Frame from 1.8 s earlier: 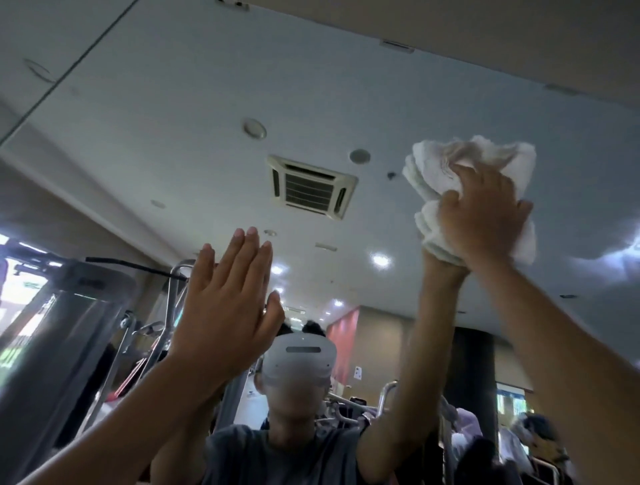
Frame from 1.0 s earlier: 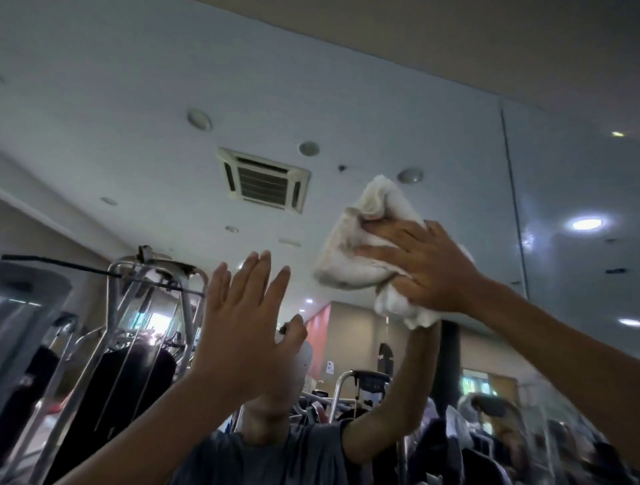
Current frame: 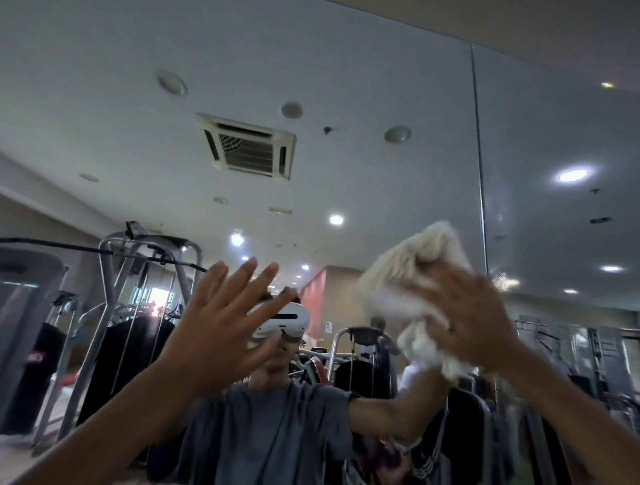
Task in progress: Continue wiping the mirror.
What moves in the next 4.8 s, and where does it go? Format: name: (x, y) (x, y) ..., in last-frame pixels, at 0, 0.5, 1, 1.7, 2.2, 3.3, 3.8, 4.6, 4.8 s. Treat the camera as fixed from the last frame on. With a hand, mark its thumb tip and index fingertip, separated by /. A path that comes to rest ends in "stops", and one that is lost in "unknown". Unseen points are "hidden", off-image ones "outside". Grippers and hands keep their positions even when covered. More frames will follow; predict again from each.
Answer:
white cleaning towel: (425, 292) (310, 301) (211, 257) (320, 202) (239, 239) (82, 210) outside outside outside
left hand: (274, 328)/(284, 286) (128, 294)/(150, 258) (24, 298)/(50, 249) (16, 297)/(44, 254) (19, 301)/(45, 256) outside outside outside outside
right hand: (421, 316)/(402, 277) (309, 330)/(279, 295) (198, 282)/(192, 242) (295, 203)/(321, 177) (225, 251)/(221, 223) (73, 233)/(61, 196) outside outside outside

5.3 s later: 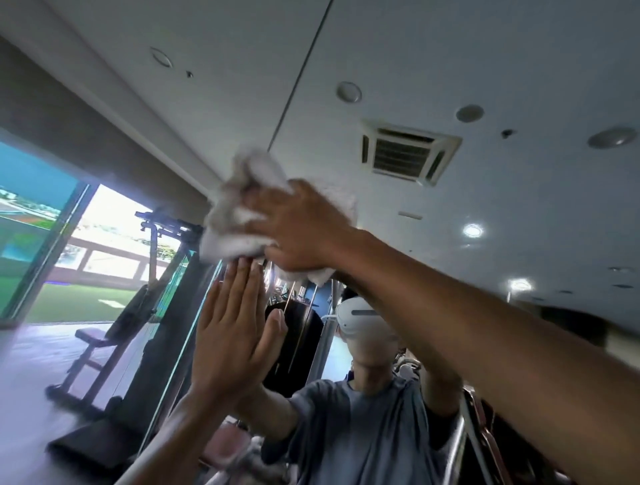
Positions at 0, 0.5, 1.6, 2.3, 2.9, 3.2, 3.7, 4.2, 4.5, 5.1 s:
white cleaning towel: (270, 218) (249, 253) (369, 221) (370, 313) (439, 328) (435, 323) (448, 362) (565, 341) (616, 324) outside
left hand: (272, 308)/(252, 265) (253, 342)/(228, 300) (251, 351)/(228, 305) (344, 373)/(324, 333) (343, 378)/(323, 321) (345, 374)/(321, 321) (345, 376)/(323, 322) (370, 397)/(344, 342) (436, 416)/(402, 354) outside/(557, 412)
right hand: (261, 243)/(234, 216) (232, 289)/(208, 255) (357, 248)/(341, 216) (371, 359)/(339, 317) (450, 360)/(406, 324) (413, 359)/(401, 308) (432, 405)/(409, 350) (530, 369)/(519, 317) (613, 358)/(576, 306) outside

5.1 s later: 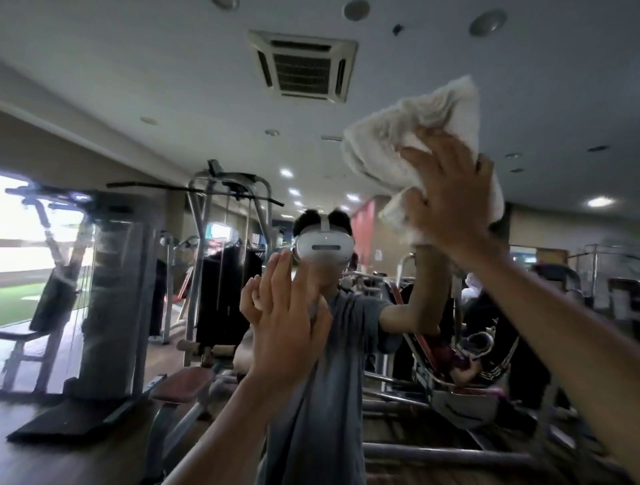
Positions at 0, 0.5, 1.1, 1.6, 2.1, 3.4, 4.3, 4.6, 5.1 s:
white cleaning towel: (428, 160) (462, 153) (457, 204) (497, 197) (581, 190) (595, 306) outside outside outside
left hand: (320, 299)/(300, 257) (321, 302)/(304, 258) (325, 304)/(305, 260) (408, 327)/(393, 283) (477, 284)/(465, 253) (471, 277)/(455, 235) (535, 292)/(523, 249) (520, 336)/(518, 290) (497, 341)/(503, 301)
right hand: (407, 187)/(401, 149) (437, 174)/(438, 134) (433, 207)/(447, 184) (475, 200)/(486, 174) (550, 194)/(562, 163) (595, 328)/(585, 293) (619, 276)/(633, 238) outside outside

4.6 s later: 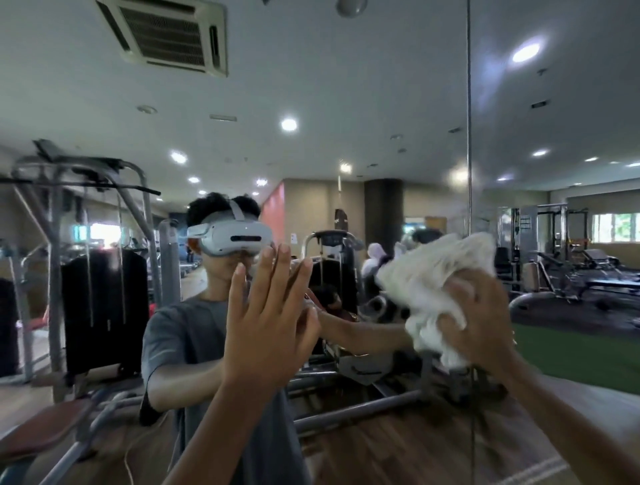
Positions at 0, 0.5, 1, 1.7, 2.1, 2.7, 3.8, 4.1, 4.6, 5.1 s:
white cleaning towel: (442, 295) (425, 320) (361, 317) (348, 278) (274, 336) (275, 326) (200, 306) (75, 244) (69, 249) (37, 275)
left hand: (306, 304)/(298, 256) (279, 314)/(280, 270) (226, 314)/(200, 265) (135, 336)/(118, 286) (136, 336)/(118, 287) (133, 338)/(117, 287) outside outside outside outside
right hand: (440, 309)/(440, 276) (422, 335)/(421, 302) (356, 338)/(354, 304) (324, 285)/(336, 243) (255, 369)/(239, 325) (262, 350)/(247, 310) (184, 331)/(182, 282) (36, 271)/(38, 207) (11, 258)/(40, 201) outside/(19, 226)

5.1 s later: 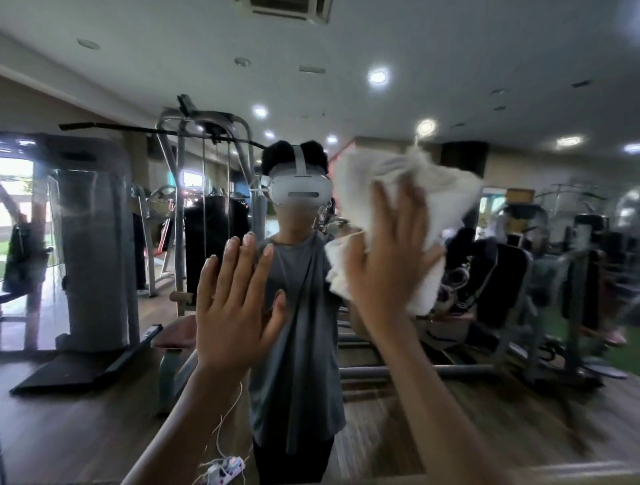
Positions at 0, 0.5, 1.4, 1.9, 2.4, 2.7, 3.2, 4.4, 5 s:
white cleaning towel: (398, 222) (395, 217) (366, 285) (349, 281) (281, 296) (287, 211) (289, 207) (204, 215) (122, 207)
left hand: (276, 287)/(261, 244) (276, 286)/(260, 245) (268, 302)/(256, 259) (232, 304)/(202, 260) (184, 300)/(147, 256) (181, 313)/(144, 276) (137, 305)/(116, 267) (54, 303)/(21, 257) (40, 330)/outside
right hand: (359, 231)/(379, 183) (351, 215)/(378, 173) (340, 307)/(346, 263) (327, 307)/(320, 264) (264, 331)/(243, 289) (247, 233)/(249, 177) (250, 228)/(252, 179) (171, 235)/(168, 190) (84, 231)/(76, 180)

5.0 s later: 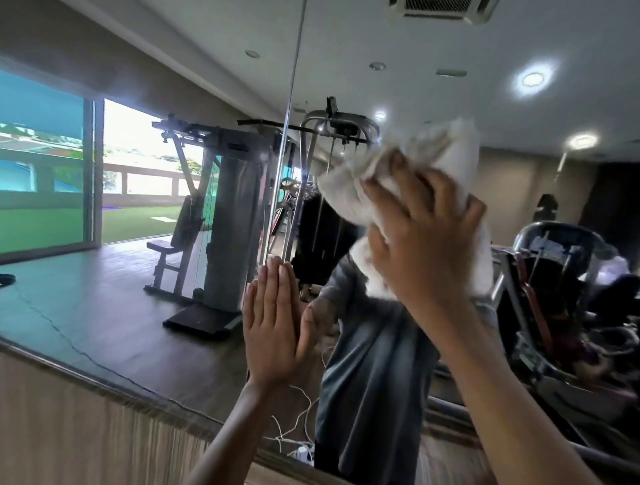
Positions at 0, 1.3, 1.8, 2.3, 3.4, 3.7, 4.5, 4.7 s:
white cleaning towel: (412, 205) (312, 250) (330, 251) (380, 324) (442, 412) (546, 322) (565, 381) outside
left hand: (301, 301)/(276, 264) (280, 358)/(256, 320) (261, 368)/(240, 334) (276, 367)/(257, 331) (331, 387)/(305, 342) (379, 396)/(355, 345) (531, 456)/(489, 392) outside/(513, 421)
right hand: (373, 222)/(373, 174) (287, 275)/(274, 232) (306, 274)/(294, 227) (350, 348)/(339, 298) (417, 446)/(410, 398) (489, 322)/(516, 268) (538, 411)/(531, 357) outside

